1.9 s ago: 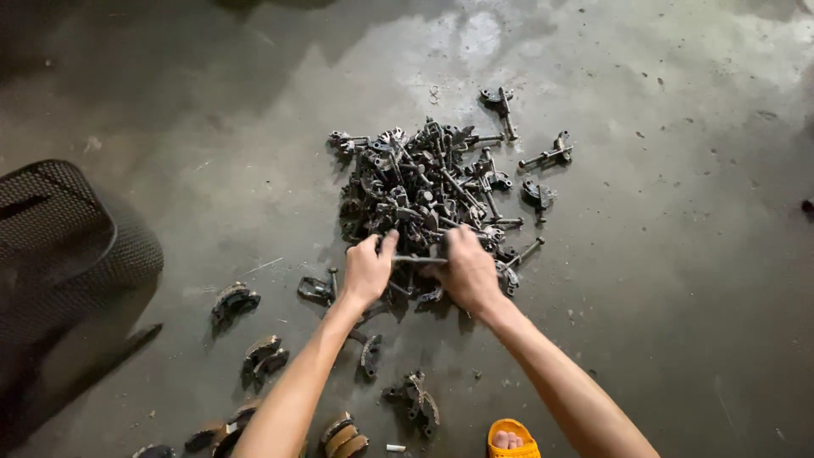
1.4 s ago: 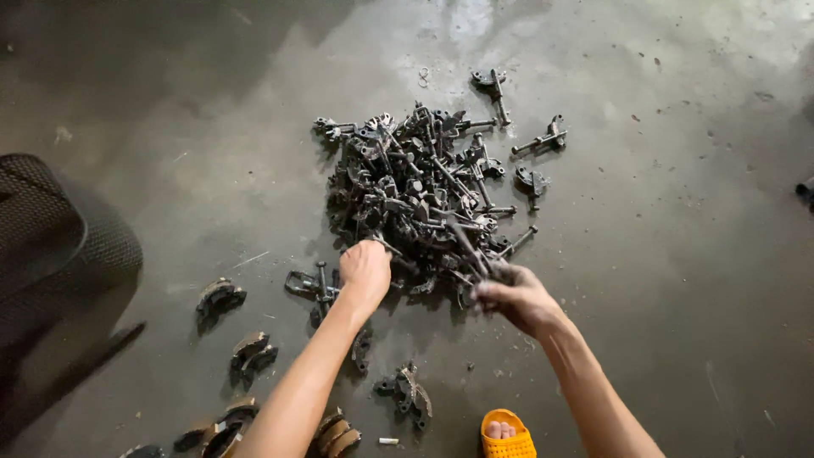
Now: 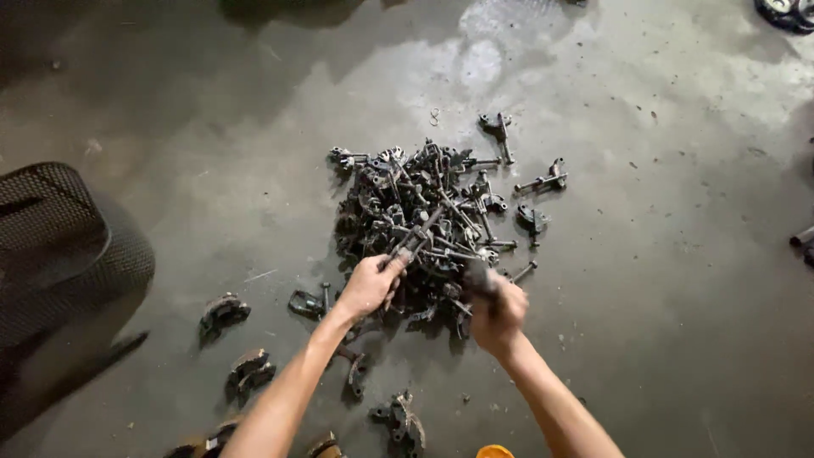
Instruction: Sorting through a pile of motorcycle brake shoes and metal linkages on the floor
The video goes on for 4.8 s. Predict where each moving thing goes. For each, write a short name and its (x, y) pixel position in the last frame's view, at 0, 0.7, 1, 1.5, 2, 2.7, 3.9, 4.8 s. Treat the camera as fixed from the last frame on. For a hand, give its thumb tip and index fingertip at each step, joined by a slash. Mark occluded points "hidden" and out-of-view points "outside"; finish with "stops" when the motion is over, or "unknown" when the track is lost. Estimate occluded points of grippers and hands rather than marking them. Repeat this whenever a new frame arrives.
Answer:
long bolt clamp tool: (481, 280) (466, 251) (513, 258) (494, 296) (484, 293) (502, 254) (442, 250) (422, 280)
curved brake shoe: (393, 261) (398, 236) (347, 325) (403, 401) stops
metal bolt linkage: (421, 230) (445, 240) stops
metal bolt linkage: hidden hidden hidden hidden hidden (408, 246) (401, 251) (398, 273)
left hand: (402, 260)/(401, 279) (392, 254)/(390, 261) (341, 343)/(332, 338) (387, 340)/(384, 328) (432, 332)/(429, 322) (384, 258)/(380, 244) (383, 242)/(388, 265) (389, 243)/(387, 270)
right hand: (467, 275)/(465, 274) (467, 267)/(467, 260) (522, 255)/(524, 259) (480, 308)/(488, 296) (467, 305)/(477, 293) (502, 240)/(496, 242) (450, 268)/(447, 252) (435, 289)/(439, 269)

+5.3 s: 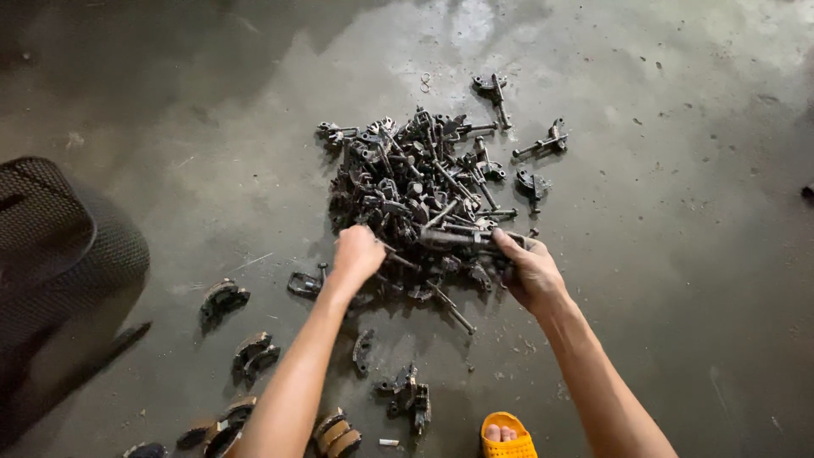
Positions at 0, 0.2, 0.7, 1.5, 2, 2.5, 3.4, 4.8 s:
long bolt clamp tool: (473, 240) (498, 224) (452, 220) (473, 239) (526, 212) (471, 226) (481, 181) (511, 244)
curved brake shoe: (360, 237) (356, 236) (374, 236) (398, 218) (390, 216) (385, 217) (397, 238) (384, 357)
metal bolt linkage: (397, 257) (393, 247) (406, 234) (440, 202) (427, 196) (425, 194) (431, 215) hidden
left hand: (369, 248)/(366, 251) (366, 249)/(360, 239) (400, 248)/(390, 233) (405, 212)/(403, 227) (398, 213)/(402, 226) (398, 219)/(402, 223) (413, 237)/(409, 245) (377, 383)/(386, 363)
right hand: (496, 234)/(495, 245) (521, 220)/(513, 222) (448, 219)/(455, 221) (462, 223)/(466, 226) (508, 212)/(501, 219) (456, 220)/(462, 217) (441, 191)/(447, 184) (493, 241)/(499, 236)

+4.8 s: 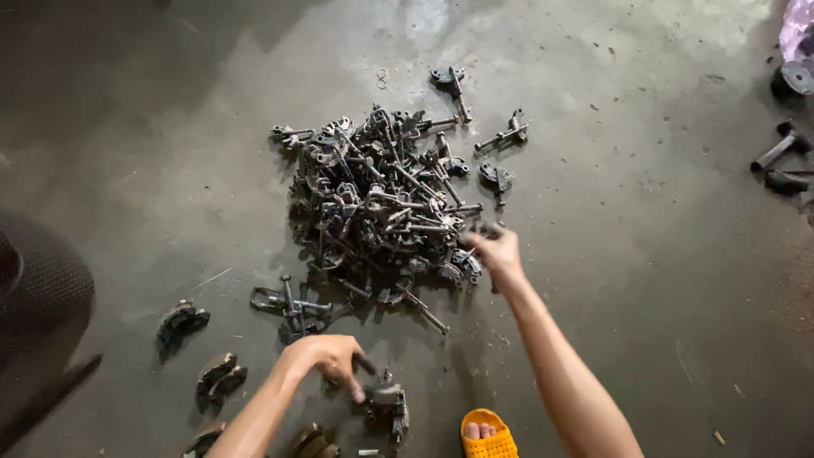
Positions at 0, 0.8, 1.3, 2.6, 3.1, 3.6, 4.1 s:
long bolt clamp tool: (483, 239) (437, 251) (461, 236) (403, 229) (387, 249) (409, 226) (474, 255)
curved brake shoe: (364, 366) (398, 380) stops
curved brake shoe: hidden hidden (390, 260) (341, 249) (316, 241) (336, 221) (364, 280)
looped metal bolt linkage: hidden hidden (398, 225) (368, 242) (354, 251) (377, 222) (394, 227)
left hand: (357, 394)/(366, 371) (421, 301)/(411, 258) (420, 270)/(415, 250) (358, 236)/(344, 232) (337, 228)/(335, 246) (365, 220)/(367, 213) (381, 295)/(378, 292)
right hand: (464, 238)/(471, 232) (431, 270)/(440, 257) (435, 248)/(438, 238) (409, 239)/(404, 240) (394, 255)/(387, 239) (401, 233)/(412, 211) (463, 264)/(473, 266)

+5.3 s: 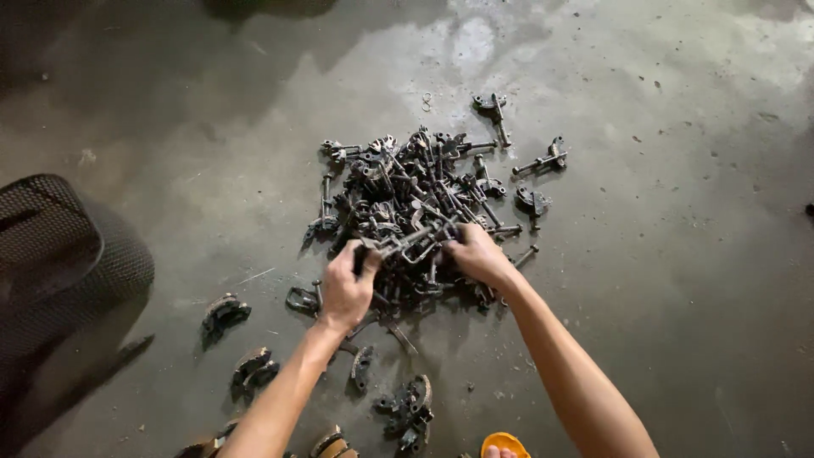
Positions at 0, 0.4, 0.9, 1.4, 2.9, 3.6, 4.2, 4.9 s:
long bolt clamp tool: (452, 235) (443, 249) (438, 257) (473, 242) (414, 221) (528, 248) (540, 269) (439, 247)
curved brake shoe: (364, 257) (384, 265) (389, 249) (360, 236) (379, 234) (432, 390) outside outside
metal bolt linkage: (404, 242) (416, 247) (412, 254) (400, 245) (395, 206) hidden hidden hidden
left hand: (379, 252)/(378, 254) (405, 272)/(396, 260) (401, 246)/(387, 249) (372, 228)/(368, 247) (381, 223)/(384, 245) (419, 398)/(404, 396) (438, 300)/(436, 301) (372, 262)/(366, 258)
right hand: (444, 250)/(443, 247) (444, 264)/(445, 265) (443, 266)/(438, 260) (469, 246)/(461, 231) (427, 240)/(429, 228) (516, 250)/(514, 246) (531, 251)/(536, 261) (435, 263)/(428, 256)

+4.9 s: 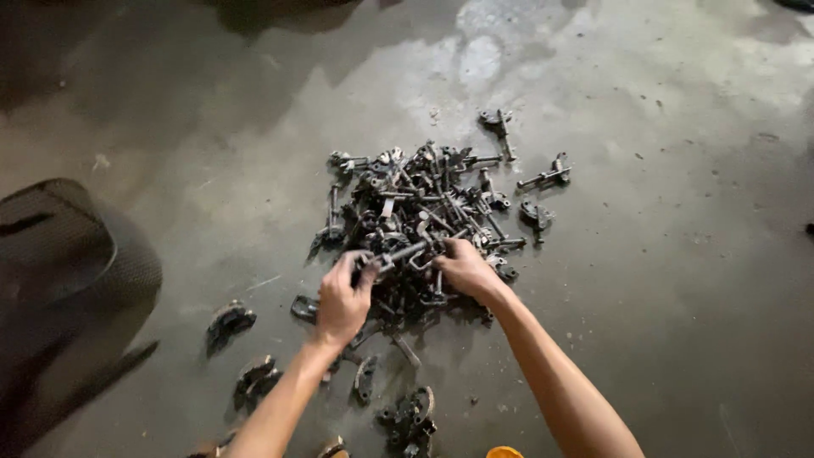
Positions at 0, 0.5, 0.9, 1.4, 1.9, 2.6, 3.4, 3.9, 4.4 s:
long bolt clamp tool: (443, 251) (436, 249) (451, 253) (434, 261) (474, 241) (456, 237) (414, 233) (406, 240) (476, 221)
curved brake shoe: (362, 267) (365, 258) (403, 267) (385, 251) (365, 244) (366, 259) (382, 240) (391, 254) (375, 228)
metal bolt linkage: (399, 256) (402, 253) (427, 256) (410, 260) (399, 240) (403, 235) (416, 197) hidden hidden
left hand: (376, 264)/(371, 260) (382, 263)/(370, 239) (413, 265)/(400, 259) (388, 246)/(380, 256) (382, 233)/(374, 265) (373, 246)/(372, 265) (377, 241)/(383, 252) (390, 253)/(397, 258) (373, 243)/(376, 242)
right hand: (439, 266)/(431, 259) (435, 267)/(432, 265) (451, 260)/(445, 249) (447, 274)/(424, 251) (461, 237)/(456, 235) (456, 263)/(455, 259) (428, 258)/(431, 248) (418, 266)/(428, 263) (476, 235)/(479, 229)

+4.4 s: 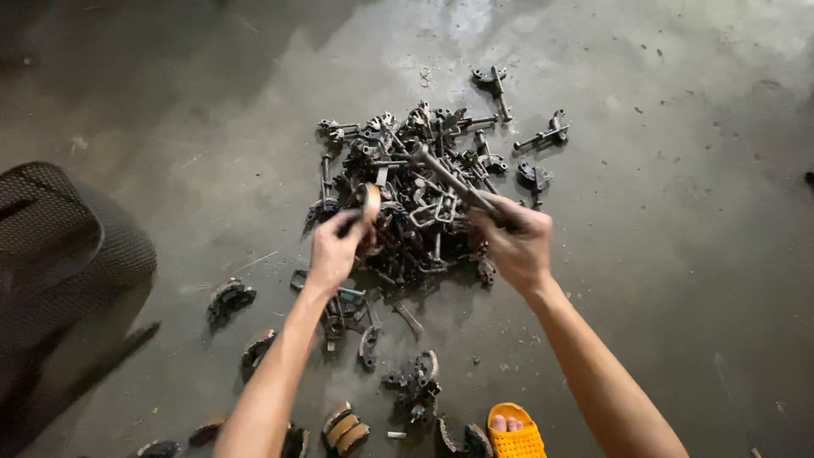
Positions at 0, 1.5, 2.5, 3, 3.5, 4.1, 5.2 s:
long bolt clamp tool: (471, 196) (457, 235) (430, 221) (439, 205) (415, 252) (443, 273) (537, 187)
curved brake shoe: (368, 206) (421, 375) stops
curved brake shoe: hidden (413, 249) (362, 242) (359, 224) (367, 235) (393, 259) (395, 271)
metal bolt linkage: hidden (425, 214) (397, 233) (394, 220) (393, 250) (421, 263) (404, 210)
left hand: (367, 223)/(371, 221) (434, 260)/(421, 229) (379, 237)/(375, 237) (363, 203)/(379, 234) (385, 229)/(380, 242) (409, 269)/(400, 262) (409, 291)/(404, 275)
right hand: (471, 211)/(474, 204) (442, 226)/(446, 254) (435, 238)/(428, 240) (447, 205)/(447, 184) (426, 262)/(423, 239) (436, 295)/(446, 283) (515, 181)/(519, 180)

